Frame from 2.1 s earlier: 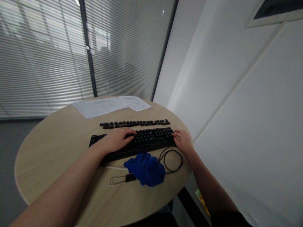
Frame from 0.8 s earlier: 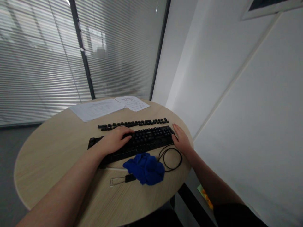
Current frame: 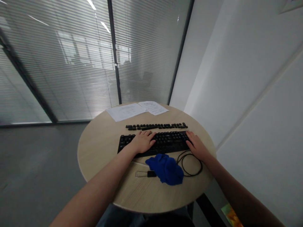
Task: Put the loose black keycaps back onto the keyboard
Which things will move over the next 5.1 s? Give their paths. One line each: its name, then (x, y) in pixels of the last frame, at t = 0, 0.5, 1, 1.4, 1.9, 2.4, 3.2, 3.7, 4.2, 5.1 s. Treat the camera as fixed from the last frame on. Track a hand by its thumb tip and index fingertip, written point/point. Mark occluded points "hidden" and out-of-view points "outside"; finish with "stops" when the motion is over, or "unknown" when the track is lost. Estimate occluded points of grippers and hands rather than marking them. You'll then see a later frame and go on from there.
wide black keycap: (129, 126) (129, 126) (129, 126) (129, 126) (129, 126) (128, 128) (122, 147) (124, 150) stops
left hand: (155, 140)/(156, 134) (149, 134)/(148, 129) (150, 136)/(148, 129) (139, 126)/(140, 121) (128, 126)/(127, 125) (129, 129)/(129, 128) (121, 149)/(121, 146) (122, 154)/(124, 152) (121, 153)/(124, 153) (118, 151)/(121, 149)
right hand: (187, 142)/(185, 133) (188, 138)/(186, 130) (168, 117)/(164, 111) (161, 128)/(157, 124) (162, 127)/(160, 128) (162, 129)/(159, 130) (161, 131)/(159, 131) stops

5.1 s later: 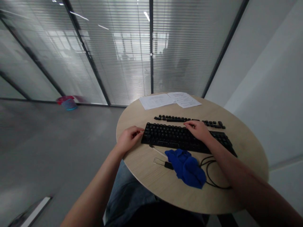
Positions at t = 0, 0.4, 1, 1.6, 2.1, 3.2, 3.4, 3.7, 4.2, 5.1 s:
small black keycap: (160, 116) (160, 116) (160, 116) (160, 116) (160, 116) (160, 116) (159, 116) (159, 115) (157, 132) (151, 137)
left hand: (142, 133)/(145, 132) (140, 137)/(148, 137) (136, 135)/(144, 134) (136, 136)/(145, 135) (134, 135)/(141, 133) (139, 138)/(147, 138) (140, 138)/(147, 138) (139, 138)/(146, 137) (140, 138)/(147, 135) (142, 141)/(149, 136)
right hand: (186, 124)/(183, 125) (186, 125)/(184, 125) (175, 130)/(171, 129) (154, 143)/(150, 137) (153, 144)/(149, 137) (162, 114)/(162, 115) (161, 116)/(160, 116) (160, 115)/(159, 115) (159, 132)/(157, 132) (153, 138)/(152, 139)

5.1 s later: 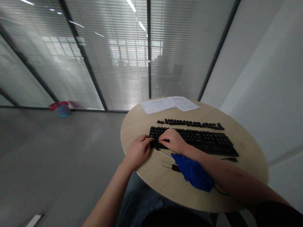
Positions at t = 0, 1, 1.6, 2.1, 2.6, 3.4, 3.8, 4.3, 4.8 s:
small black keycap: (166, 120) (166, 120) (166, 120) (164, 119) (163, 138) (161, 140) (161, 140) (162, 139) hidden
left hand: (149, 145)/(155, 140) (152, 147)/(158, 139) (151, 146)/(158, 139) (152, 147)/(155, 137) (153, 147)/(155, 136) (154, 146)/(155, 136) (155, 147)/(158, 139) (159, 147)/(161, 139) (160, 148)/(162, 140)
right hand: (159, 142)/(158, 142) (160, 140)/(159, 140) (168, 117)/(167, 117) (166, 119)/(165, 118) (165, 138)/(163, 138) (162, 141)/(160, 141) (164, 141)/(161, 140) (167, 134)/(165, 134) (177, 120)/(174, 119)

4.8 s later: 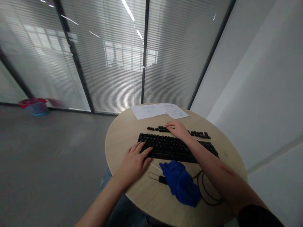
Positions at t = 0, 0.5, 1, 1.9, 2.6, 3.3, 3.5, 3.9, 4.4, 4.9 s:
small black keycap: (160, 127) (160, 127) (159, 127) (154, 150) stops
right hand: (167, 127)/(165, 127) (162, 127)/(161, 127) (160, 127)/(159, 127) (156, 151)/(154, 151) (156, 151)/(154, 150) (155, 152)/(155, 151) (155, 152)/(155, 151) (155, 152)/(155, 151) (156, 152)/(155, 150) (159, 146)/(156, 148)

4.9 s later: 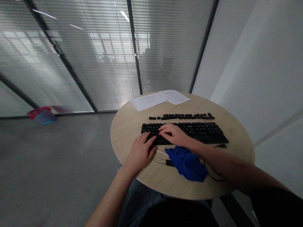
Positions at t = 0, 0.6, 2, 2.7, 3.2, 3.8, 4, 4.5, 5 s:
small black keycap: (165, 115) (165, 115) (167, 117) (162, 138) stops
left hand: (154, 148)/(156, 137) (158, 146)/(159, 136) (159, 148)/(159, 138) (158, 147)/(158, 137) (158, 148)/(158, 137) (150, 139)/(143, 126) (149, 138)/(142, 126) (150, 139)/(145, 127) (162, 146)/(163, 134)
right hand: (161, 134)/(159, 136) (169, 117)/(166, 119) (167, 118)/(166, 117) (163, 139)/(162, 139) (163, 139)/(161, 139) (164, 138)/(160, 132) (164, 138)/(160, 133) (164, 140)/(162, 134) (175, 121)/(178, 126)

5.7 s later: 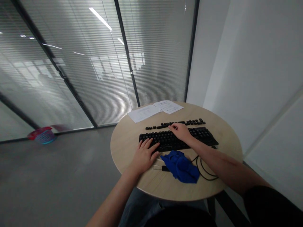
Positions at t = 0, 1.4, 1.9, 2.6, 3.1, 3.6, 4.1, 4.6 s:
small black keycap: (162, 124) (162, 137) (160, 144) (162, 143) hidden hidden hidden hidden
left hand: (158, 152)/(159, 144) (154, 150)/(155, 144) (148, 147)/(151, 143) (153, 144)/(162, 143) (154, 147)/(163, 143) (155, 146)/(164, 144) (155, 147)/(163, 145) (153, 146)/(160, 143)
right hand: (169, 127)/(170, 130) (164, 138)/(160, 136) (162, 145)/(157, 139) (165, 145)/(156, 136) (171, 134)/(163, 131) (169, 122)/(168, 121) (167, 123)/(166, 123) (164, 121)/(163, 121)

